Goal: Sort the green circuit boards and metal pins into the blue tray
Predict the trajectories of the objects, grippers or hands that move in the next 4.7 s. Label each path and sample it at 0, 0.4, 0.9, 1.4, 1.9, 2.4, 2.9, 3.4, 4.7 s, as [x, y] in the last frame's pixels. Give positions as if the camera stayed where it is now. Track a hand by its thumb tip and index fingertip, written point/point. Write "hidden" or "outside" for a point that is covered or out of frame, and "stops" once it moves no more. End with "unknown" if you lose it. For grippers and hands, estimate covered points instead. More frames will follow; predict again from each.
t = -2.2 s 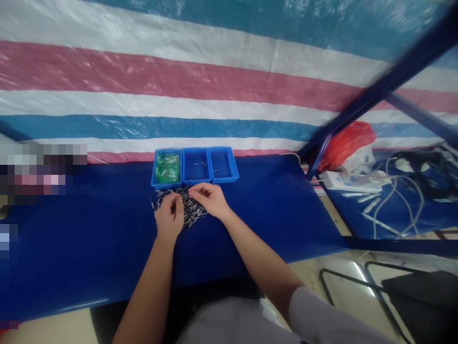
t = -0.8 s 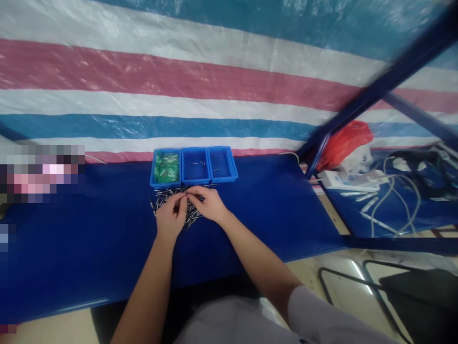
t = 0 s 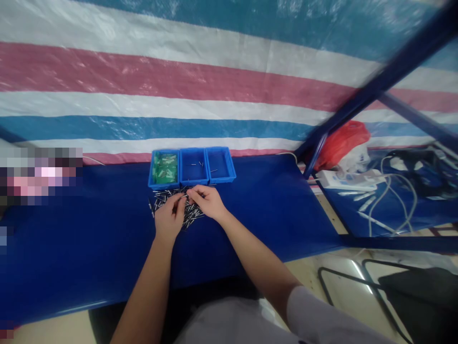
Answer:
small metal pin: [186, 194] [185, 194] [194, 186] [190, 160] stops
left hand: [183, 199]/[182, 194] [182, 199]/[181, 195] [181, 199]/[181, 197] [181, 199]/[181, 197] [179, 198]/[178, 197] [178, 198]/[178, 196] [182, 198]/[180, 193] [185, 199]/[184, 191] [194, 206]/[196, 204]
right hand: [187, 191]/[189, 199] [189, 188]/[191, 201] [194, 182]/[195, 186] [199, 181]/[199, 167] [190, 199]/[183, 194] [189, 199]/[181, 197] [187, 193]/[187, 187] [185, 195]/[186, 187] [188, 194]/[183, 180]

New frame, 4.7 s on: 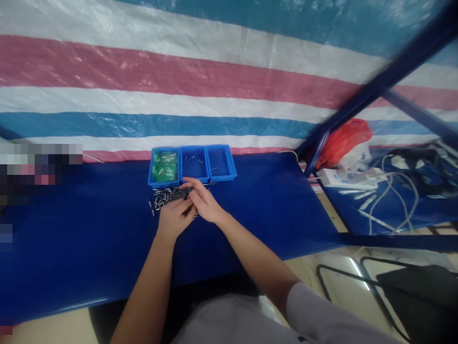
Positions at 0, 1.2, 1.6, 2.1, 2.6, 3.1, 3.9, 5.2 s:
left hand: [194, 205]/[196, 203] [175, 195]/[173, 193] [176, 196]/[174, 192] [179, 196]/[176, 192] stops
right hand: [189, 193]/[183, 179] [188, 191]/[189, 181] [186, 194]/[187, 185] [187, 190]/[188, 185] [184, 194]/[183, 193] [186, 190]/[186, 195] [187, 191]/[185, 195] [185, 193]/[181, 191]

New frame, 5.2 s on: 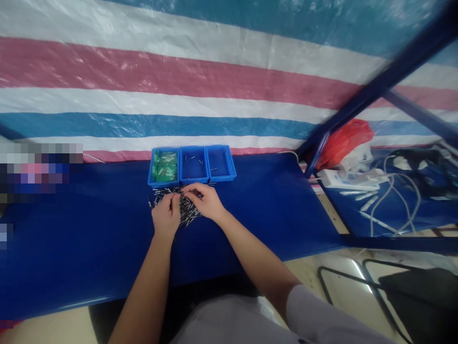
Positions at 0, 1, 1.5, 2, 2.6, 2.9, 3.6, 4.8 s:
right hand: [185, 192]/[181, 190] [186, 190]/[186, 194] [186, 189]/[188, 197] [186, 190]/[186, 194] [187, 189]/[188, 197] [184, 193]/[182, 191] [184, 194]/[180, 193] [185, 191]/[188, 205]

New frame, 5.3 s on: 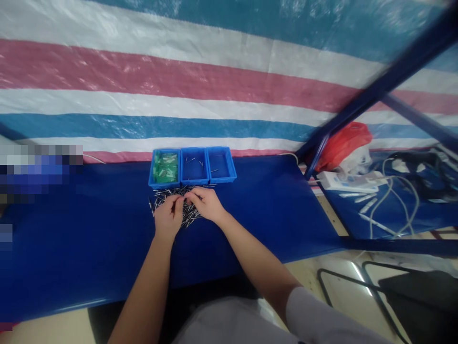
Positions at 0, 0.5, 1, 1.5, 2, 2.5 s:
small metal pin: [184, 197] [181, 196] [184, 194] [188, 191] [195, 167] [195, 167]
right hand: [186, 193]/[188, 203] [183, 199]/[179, 198] [187, 194]/[186, 193] [187, 192]/[189, 189] [196, 182]/[197, 170] [185, 203]/[181, 201]

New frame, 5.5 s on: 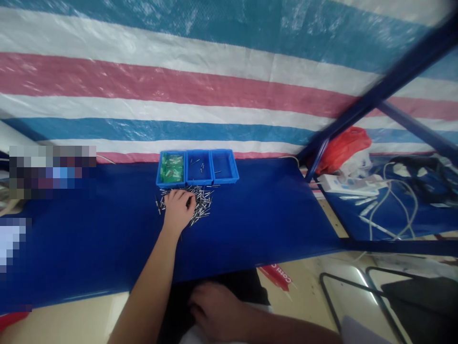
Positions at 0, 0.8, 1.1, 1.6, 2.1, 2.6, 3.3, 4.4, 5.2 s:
left hand: [193, 198]/[194, 197] [198, 199]/[197, 197] [198, 200]/[197, 198] [197, 200]/[196, 200] [195, 197]/[194, 194] [189, 196]/[190, 194] [186, 196]/[188, 195] [188, 197]/[187, 191] [188, 197]/[187, 191]
right hand: [193, 314]/[191, 311] [212, 217]/[211, 216] [209, 206]/[209, 202] [209, 202]/[208, 204] [204, 196]/[202, 193] [199, 192]/[199, 191] stops

